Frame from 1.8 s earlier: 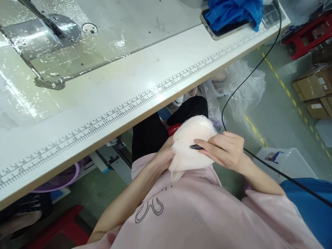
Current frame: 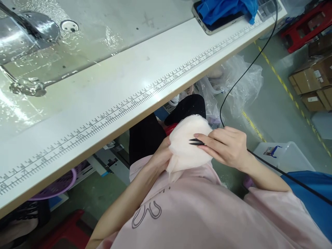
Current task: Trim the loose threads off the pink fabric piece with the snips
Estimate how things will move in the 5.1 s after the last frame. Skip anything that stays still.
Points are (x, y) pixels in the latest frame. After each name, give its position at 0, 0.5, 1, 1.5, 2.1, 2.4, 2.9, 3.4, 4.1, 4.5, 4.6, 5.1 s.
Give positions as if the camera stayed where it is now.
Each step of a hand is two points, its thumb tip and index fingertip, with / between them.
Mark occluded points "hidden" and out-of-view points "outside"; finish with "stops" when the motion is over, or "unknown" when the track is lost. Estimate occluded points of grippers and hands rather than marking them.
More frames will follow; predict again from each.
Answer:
pale pink fabric piece: (189, 142) (189, 142) (189, 143) (189, 143) (193, 148) stops
green-handled thread snips: (202, 143) (199, 143) (198, 143) (210, 139) (204, 126) (203, 123) (205, 130) (205, 129) (204, 128) (203, 126) (200, 124) (199, 131)
left hand: (193, 148)/(192, 137) (193, 148)/(192, 137) (193, 149)/(191, 139) (192, 149)/(191, 137) (193, 154)/(193, 144) (193, 151)/(191, 142) (193, 149)/(194, 137) (193, 151)/(193, 139) (193, 150)/(193, 139) (194, 151)/(190, 145) (194, 151)/(189, 145) (193, 148)/(191, 143)
right hand: (200, 145)/(197, 136) (198, 144)/(195, 136) (196, 144)/(193, 137) (198, 144)/(198, 133) (193, 128)/(194, 133) (193, 127)/(194, 126) (200, 132)/(198, 121) (200, 131)/(197, 121) (198, 131)/(196, 120) (197, 129)/(193, 120) (199, 127)/(193, 120) (193, 134)/(189, 121)

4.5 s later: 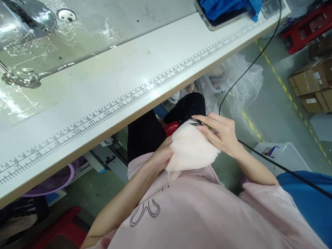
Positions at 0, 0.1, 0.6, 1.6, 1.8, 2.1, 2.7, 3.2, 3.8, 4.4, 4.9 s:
green-handled thread snips: (203, 124) (200, 122) (199, 129) (215, 129) (208, 126) (205, 128) (217, 115) (205, 128) stops
left hand: (194, 149)/(190, 143) (194, 149)/(188, 143) (192, 146)/(191, 141) (190, 145)/(190, 138) (193, 145)/(189, 140) (192, 147)/(189, 140) (191, 148)/(184, 145) (192, 147)/(186, 144) (192, 146)/(189, 142) (194, 146)/(190, 143) (193, 145)/(196, 133)
right hand: (198, 126)/(193, 118) (199, 125)/(193, 118) (193, 132)/(190, 119) (204, 133)/(202, 122) (197, 132)/(198, 126) (197, 129)/(195, 130) (206, 124)/(206, 116) (199, 131)/(203, 125) (198, 131)/(203, 126) (198, 134)/(200, 128) (199, 134)/(200, 128)

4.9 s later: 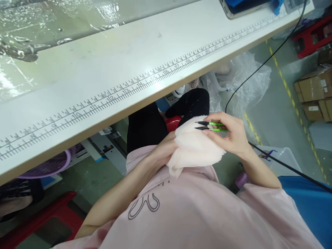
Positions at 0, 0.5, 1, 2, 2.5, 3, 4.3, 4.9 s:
green-handled thread snips: (211, 127) (211, 127) (212, 123) (210, 128) (220, 122) (214, 132) stops
left hand: (197, 141)/(200, 130) (199, 143)/(199, 133) (199, 146)/(201, 134) (200, 144)/(200, 137) (197, 146)/(196, 141) (197, 146)/(196, 139) (199, 141)/(204, 127) (201, 145)/(200, 135)
right hand: (204, 131)/(205, 124) (205, 131)/(206, 124) (206, 127)/(203, 119) (201, 128)/(198, 129) (210, 129)/(210, 119) (210, 135)/(212, 131) stops

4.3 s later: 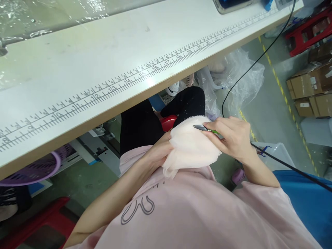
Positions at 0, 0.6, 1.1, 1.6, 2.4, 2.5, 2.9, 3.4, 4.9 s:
green-handled thread snips: (209, 130) (208, 130) (209, 130) (213, 129) (210, 131) (210, 131) (209, 130) (215, 124) (213, 141)
left hand: (194, 140)/(198, 126) (195, 143)/(195, 133) (195, 144)/(195, 133) (193, 141)/(199, 126) (193, 147)/(191, 137) (193, 147)/(190, 137) (195, 141)/(198, 129) (196, 150)/(190, 143) (197, 143)/(200, 130)
right hand: (204, 132)/(207, 129) (203, 132)/(207, 129) (204, 132)/(207, 129) (207, 132)/(209, 128) (205, 133)/(208, 131) (204, 133)/(207, 131) (204, 133)/(207, 130) (202, 128)/(205, 124) (206, 145)/(203, 135)

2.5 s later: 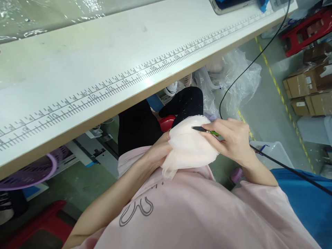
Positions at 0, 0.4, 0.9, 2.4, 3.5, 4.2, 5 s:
green-handled thread snips: (208, 131) (207, 130) (213, 124) (211, 141) (205, 129) (210, 126) (207, 130)
left hand: (192, 147)/(189, 137) (194, 141)/(196, 128) (195, 150)/(189, 143) (196, 142)/(198, 130) (192, 138)/(189, 140) (194, 136)/(197, 130) (195, 141)/(197, 126)
right hand: (203, 133)/(206, 131) (203, 132)/(205, 129) (200, 128)/(203, 124) (205, 144)/(202, 135) (208, 130)/(204, 125) (207, 130)/(206, 121) (203, 132)/(203, 122)

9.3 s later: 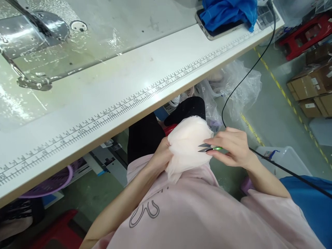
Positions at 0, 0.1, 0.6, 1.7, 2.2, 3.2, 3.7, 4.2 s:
green-handled thread snips: (212, 147) (210, 151) (205, 150) (219, 142) (223, 134) (219, 124) (212, 131) (212, 129)
left hand: (191, 148)/(189, 145) (191, 147)/(191, 141) (190, 149)/(189, 143) (189, 148)/(187, 145) (188, 147)/(185, 141) (186, 144)/(182, 138) (185, 149)/(183, 144) (187, 149)/(185, 142)
right hand: (207, 153)/(205, 143) (205, 154)/(204, 145) (200, 155)/(200, 144) (204, 145)/(205, 146) (213, 134)/(209, 129) (211, 128)/(210, 123) (207, 132)/(208, 130) (205, 129)/(207, 131)

